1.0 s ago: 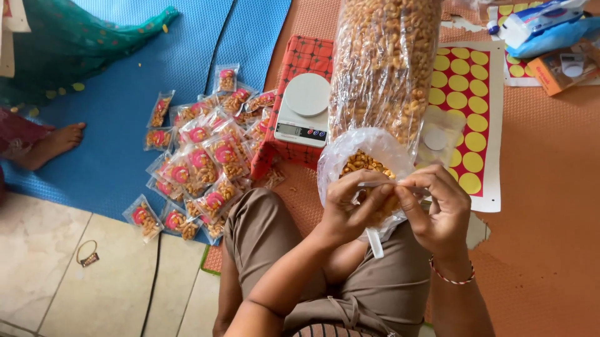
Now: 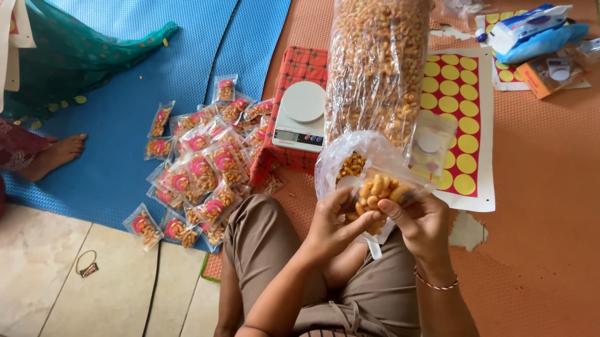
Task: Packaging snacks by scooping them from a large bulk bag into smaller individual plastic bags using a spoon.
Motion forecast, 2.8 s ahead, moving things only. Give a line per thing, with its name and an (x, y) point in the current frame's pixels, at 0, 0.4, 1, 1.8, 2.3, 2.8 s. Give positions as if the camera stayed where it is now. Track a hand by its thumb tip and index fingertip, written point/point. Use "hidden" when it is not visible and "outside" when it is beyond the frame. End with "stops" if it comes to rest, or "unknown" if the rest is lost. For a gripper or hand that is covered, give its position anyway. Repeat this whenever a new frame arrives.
small clear snack packet with pink label: (382, 195) (373, 188) (347, 196) (303, 108) stops
left hand: (384, 216)/(368, 206) (388, 238)/(359, 187) (348, 221)/(340, 195) (295, 111)/(276, 102) (303, 208)/(302, 204) (287, 112)/(270, 95)
right hand: (378, 204)/(386, 199) (367, 217)/(382, 190) (372, 216)/(365, 190) (399, 233)/(401, 229) (394, 234)/(397, 228) (395, 234)/(405, 224)

